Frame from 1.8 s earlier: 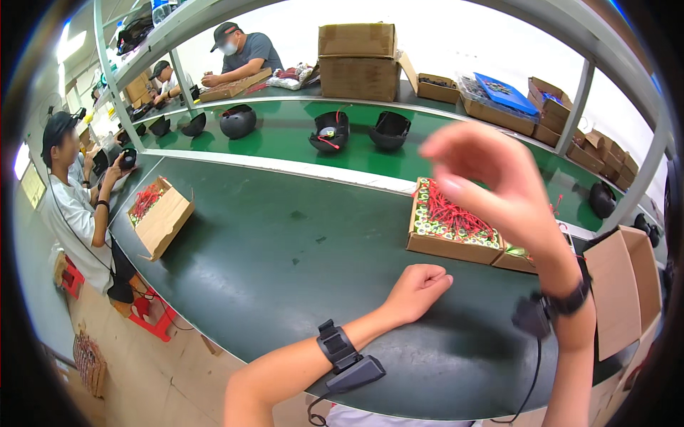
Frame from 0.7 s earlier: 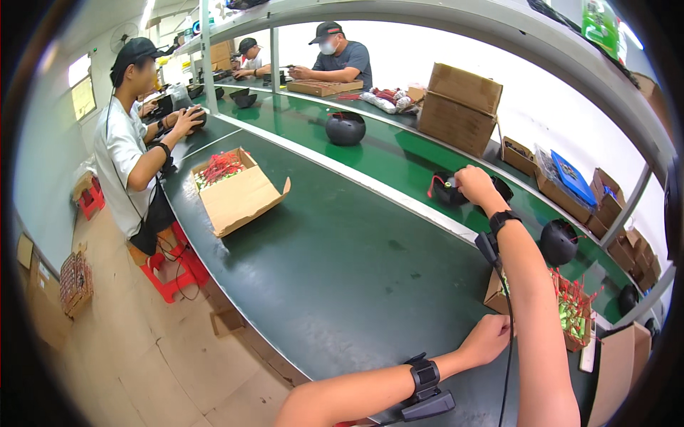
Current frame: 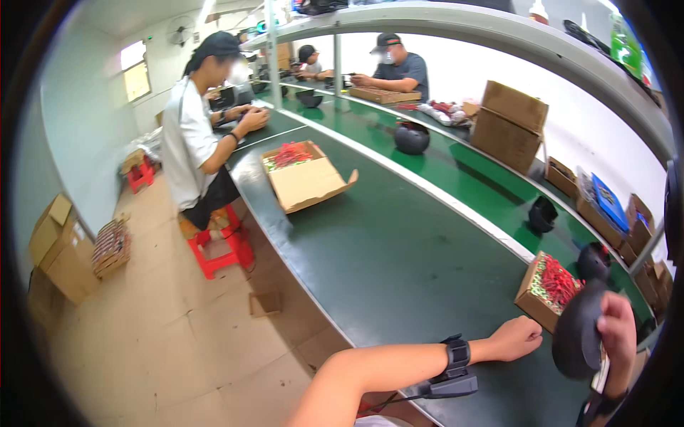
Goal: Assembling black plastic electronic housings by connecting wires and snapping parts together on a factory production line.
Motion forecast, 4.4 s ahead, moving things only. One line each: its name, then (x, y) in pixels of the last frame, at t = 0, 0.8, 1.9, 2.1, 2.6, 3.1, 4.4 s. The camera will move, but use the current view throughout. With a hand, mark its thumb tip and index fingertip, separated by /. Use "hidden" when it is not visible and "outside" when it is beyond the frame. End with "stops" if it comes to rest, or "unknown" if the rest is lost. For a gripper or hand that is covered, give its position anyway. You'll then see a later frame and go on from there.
black housing half with speaker and wires: (578, 331) (550, 370) (547, 370) (544, 374) (552, 376) (523, 404) (553, 384)
left hand: (539, 336)/(522, 339) (539, 390)/(547, 375) (532, 402)/(545, 382) (528, 405)/(542, 384) (530, 410)/(544, 387) (528, 402)/(542, 389) (548, 383)/(549, 384)
right hand: (596, 323)/(601, 318) (559, 372)/(553, 363) (547, 392)/(552, 384) (544, 400)/(548, 393) (553, 412)/(562, 396) (562, 380)/(567, 372) (581, 386)/(583, 382)

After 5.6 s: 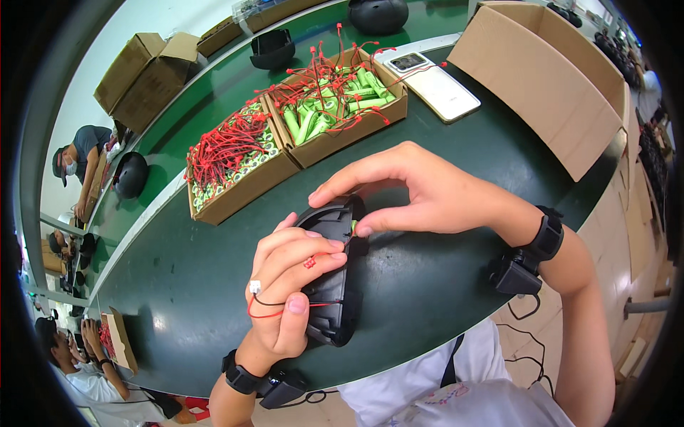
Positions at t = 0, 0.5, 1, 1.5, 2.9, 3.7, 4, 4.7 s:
black housing half with speaker and wires: (333, 275) (329, 277) (330, 276) (329, 280) (294, 247) (294, 251) (294, 251) (317, 260)
plain black housing half: (273, 49) (273, 49) (273, 49) (273, 49) (316, 29) outside (390, 266) (369, 258)
left hand: (313, 296)/(342, 258) (306, 296)/(333, 251) (310, 296)/(338, 253) (320, 300)/(350, 257) (278, 271)/(295, 224) (280, 264)/(299, 219) (277, 262)/(296, 218) (296, 280)/(323, 233)
right hand: (365, 232)/(325, 205) (367, 237)/(330, 208) (366, 234)/(339, 206) (359, 241)/(345, 212) (322, 44)/(316, 36) outside (364, 219)/(390, 207) (362, 207)/(308, 184)

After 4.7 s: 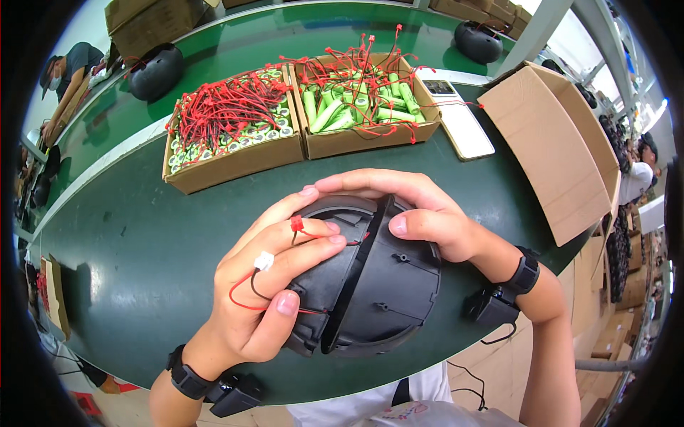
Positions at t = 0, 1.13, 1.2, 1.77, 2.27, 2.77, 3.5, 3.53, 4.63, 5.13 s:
black housing half with speaker and wires: (324, 273) (325, 274) (325, 274) (325, 278) (313, 256) (321, 240) (337, 222) (336, 222) (240, 210) (320, 253)
plain black housing half: (387, 283) (390, 290) (389, 292) (388, 293) (383, 278) (385, 268) (399, 254) (399, 254) (325, 217) (351, 296)
left hand: (295, 291)/(335, 243) (299, 292)/(339, 243) (298, 291)/(338, 243) (321, 318)/(334, 246) (355, 370)/(246, 174) (374, 337)/(297, 176) (391, 322)/(298, 166) (391, 321)/(298, 166) (188, 197)/(266, 184) (321, 354)/(296, 182)
right hand: (389, 226)/(328, 181) (381, 279)/(358, 177) (381, 279)/(355, 176) (385, 277)/(346, 186) (400, 251)/(362, 174) (411, 231)/(372, 153) (425, 180)/(372, 179) (424, 180)/(371, 177) (405, 185)/(331, 209) (432, 305)/(346, 188)

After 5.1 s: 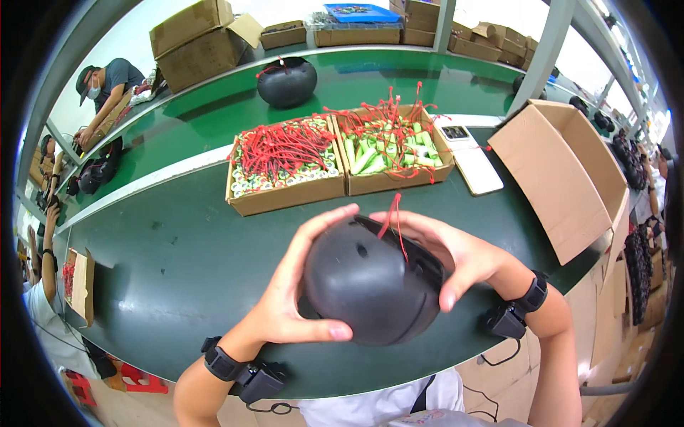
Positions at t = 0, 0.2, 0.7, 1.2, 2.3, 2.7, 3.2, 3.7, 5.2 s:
black housing half with speaker and wires: (358, 262) (364, 260) (363, 244) (359, 249) (355, 261) (356, 259) stops
left hand: (354, 338)/(343, 209) (359, 343)/(359, 215) (363, 327)/(342, 215) (341, 286)/(335, 205) (332, 269)/(341, 214) (329, 265)/(343, 214) (337, 263)/(344, 215) (334, 269)/(344, 211) (343, 257)/(349, 206)
right hand: (441, 300)/(378, 217) (440, 329)/(386, 212) (417, 319)/(386, 193) (405, 329)/(378, 203) unknown

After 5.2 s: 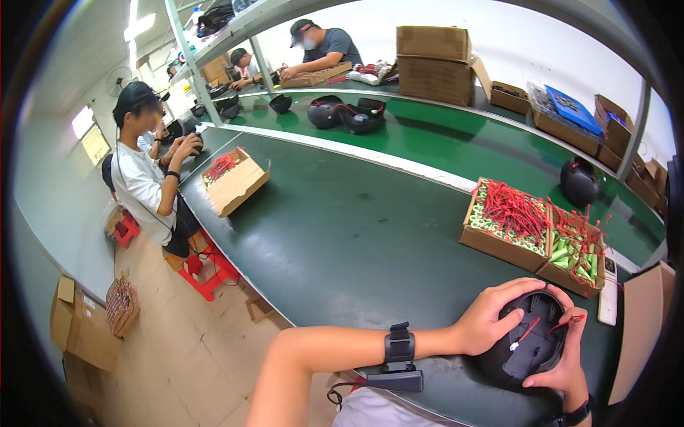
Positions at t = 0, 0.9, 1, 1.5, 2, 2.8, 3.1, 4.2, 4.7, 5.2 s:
right hand: (517, 394)/(562, 312) (526, 385)/(558, 291) (527, 384)/(558, 289) (528, 385)/(557, 291) (526, 384)/(556, 320) (524, 389)/(555, 317) unknown

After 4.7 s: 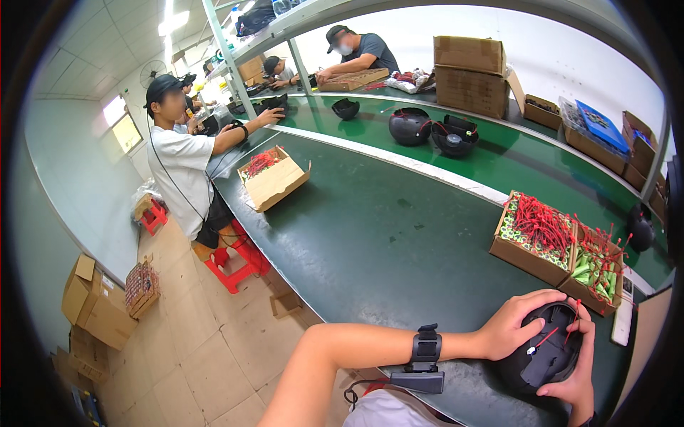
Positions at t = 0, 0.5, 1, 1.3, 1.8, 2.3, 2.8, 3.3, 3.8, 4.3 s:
black housing half with speaker and wires: (543, 327) (540, 328) (541, 331) (546, 330) (567, 298) (571, 149) (569, 167) (571, 159) (571, 159) hidden
plain black housing half: (538, 365) (535, 366) (534, 370) (531, 367) (549, 334) (567, 164) (565, 180) (557, 157) (557, 157) hidden
black housing half with speaker and wires: (454, 136) (454, 136) (454, 136) (454, 136) (454, 136) (454, 136) (454, 136) (483, 137) (490, 125) (581, 188)
left hand: (539, 325)/(562, 294) (539, 325)/(563, 295) (539, 326)/(563, 295) (539, 327)/(559, 295) (519, 285)/(531, 282) (533, 314)/(523, 323) (539, 314)/(523, 324) (540, 318)/(522, 326) (541, 315)/(525, 323) (519, 274)/(525, 297)
right hand: (534, 398)/(573, 328) (534, 399)/(573, 328) (530, 407)/(582, 305) (514, 402)/(574, 292) (556, 357)/(574, 264) (562, 168)/(580, 150) (570, 178)/(589, 162) (499, 151)/(492, 139) (527, 139)/(528, 130) (606, 191)/(604, 173)

